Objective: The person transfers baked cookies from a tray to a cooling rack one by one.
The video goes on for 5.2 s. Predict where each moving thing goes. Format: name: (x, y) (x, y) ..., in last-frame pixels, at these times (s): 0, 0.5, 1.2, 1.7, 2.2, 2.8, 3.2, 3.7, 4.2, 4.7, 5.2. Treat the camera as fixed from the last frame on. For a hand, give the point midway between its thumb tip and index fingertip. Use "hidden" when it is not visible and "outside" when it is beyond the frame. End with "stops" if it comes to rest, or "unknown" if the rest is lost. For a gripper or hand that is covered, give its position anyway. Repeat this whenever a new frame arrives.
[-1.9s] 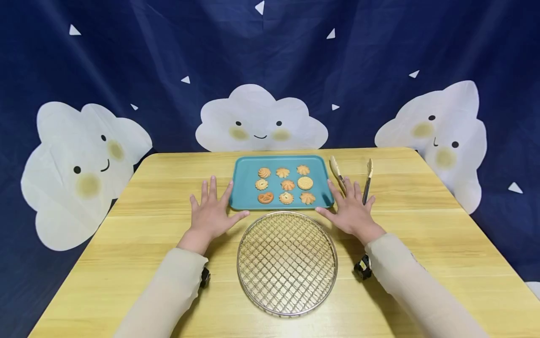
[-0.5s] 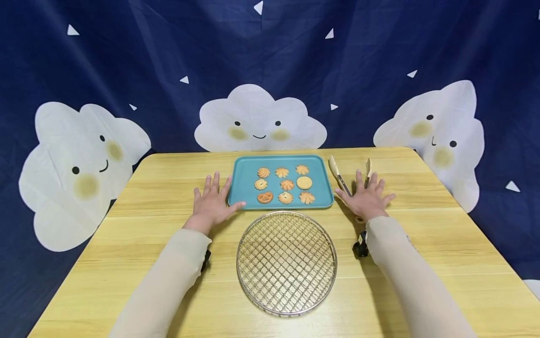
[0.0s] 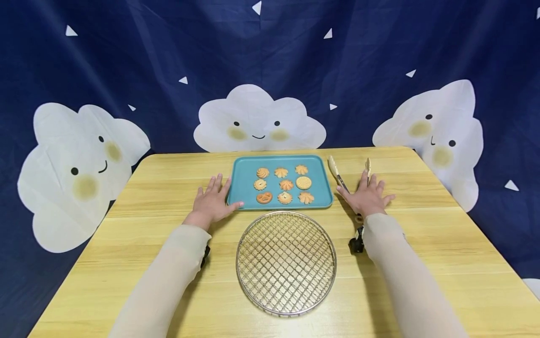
metal tongs with cream tips: (340, 182) (340, 182) (341, 182) (340, 183) (348, 182) (349, 180) (348, 179) (347, 179) (347, 180) (342, 191) (340, 197)
right hand: (352, 178) (354, 180) (354, 181) (356, 183) (362, 181) (362, 178) (360, 174) (361, 171) (359, 171) (352, 180) (345, 189)

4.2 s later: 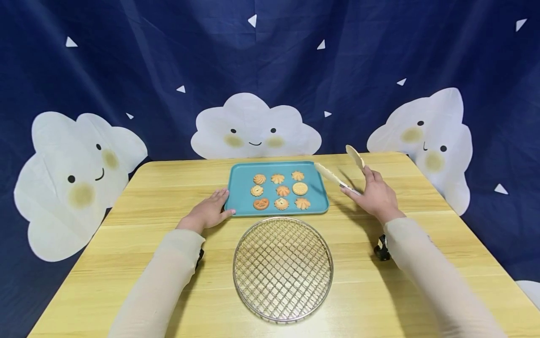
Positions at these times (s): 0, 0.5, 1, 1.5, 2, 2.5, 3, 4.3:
metal tongs with cream tips: (342, 185) (338, 195) (336, 202) (335, 205) (334, 204) (332, 204) (332, 204) (319, 216)
flower-shaped cookie: (303, 204) (303, 204) (303, 204) (303, 204) (303, 204) (303, 204) (302, 201) (283, 209)
right hand: (354, 176) (347, 184) (341, 193) (339, 199) (336, 201) (333, 202) (333, 203) (321, 212)

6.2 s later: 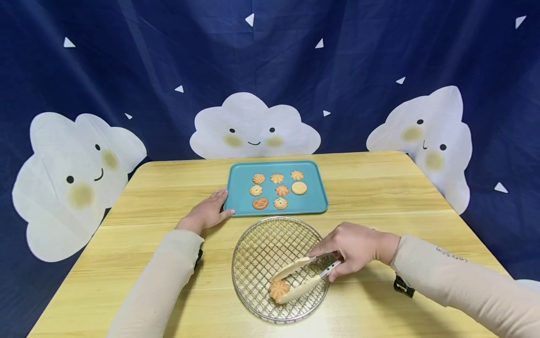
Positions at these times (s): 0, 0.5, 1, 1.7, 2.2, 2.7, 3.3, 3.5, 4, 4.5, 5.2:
metal tongs with cream tips: (319, 273) (322, 275) (319, 267) (309, 243) (303, 223) (309, 207) (316, 201) (317, 201) (318, 199) stops
round pale biscuit: (299, 188) (299, 188) (299, 188) (299, 188) (299, 188) (299, 188) (299, 188) (299, 188) (300, 187) (300, 182) (292, 178)
right hand: (318, 268) (320, 272) (317, 259) (309, 233) (306, 215) (316, 201) (322, 196) (322, 197) (321, 197) stops

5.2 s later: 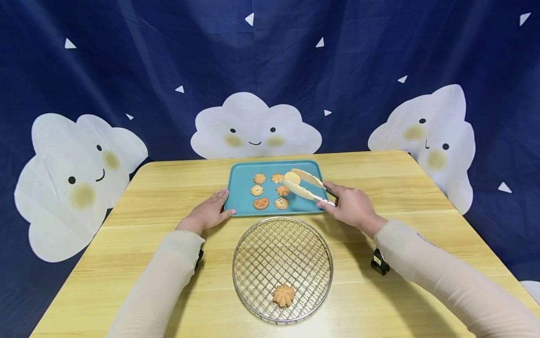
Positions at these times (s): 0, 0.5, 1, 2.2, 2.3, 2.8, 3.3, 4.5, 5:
metal tongs with cream tips: (318, 196) (307, 215) (298, 239) (295, 269) (295, 269) (296, 273) (296, 271) (290, 241) (293, 223)
round pale biscuit: (292, 178) (277, 200) (261, 230) (257, 277) (257, 279) (258, 283) stops
right hand: (320, 194) (309, 213) (298, 236) (293, 265) (293, 266) (293, 269) (292, 265) (292, 229) (295, 212)

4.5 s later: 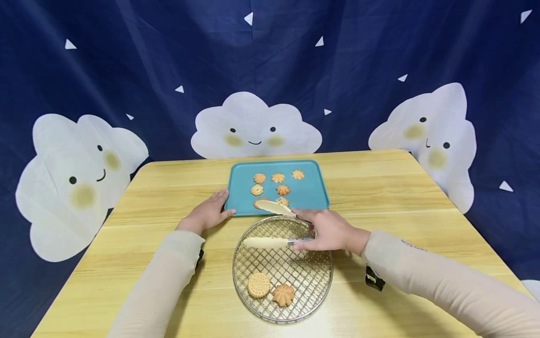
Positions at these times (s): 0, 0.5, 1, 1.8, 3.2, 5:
metal tongs with cream tips: (289, 240) (293, 223) (298, 208) (305, 194) (312, 188) (323, 198)
right hand: (292, 228) (295, 212) (305, 199) (313, 188) (316, 186) (325, 197)

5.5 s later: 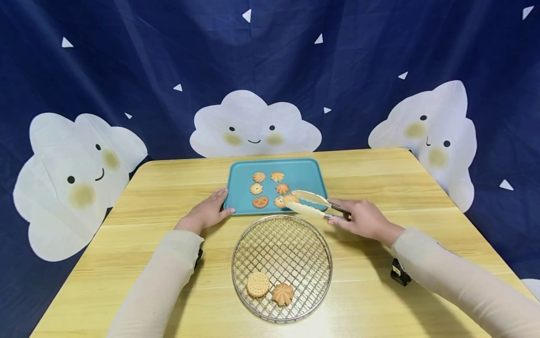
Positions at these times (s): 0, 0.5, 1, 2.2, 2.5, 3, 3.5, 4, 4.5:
metal tongs with cream tips: (327, 213) (333, 228) (337, 242) (349, 267) (350, 268) (350, 269) (347, 259) (334, 247) (319, 227)
flower-shaped cookie: (290, 200) (294, 219) (295, 237) (306, 276) (307, 278) stops
right hand: (329, 212) (335, 226) (339, 239) (350, 264) (350, 265) (349, 262) (342, 248) (332, 234) (319, 217)

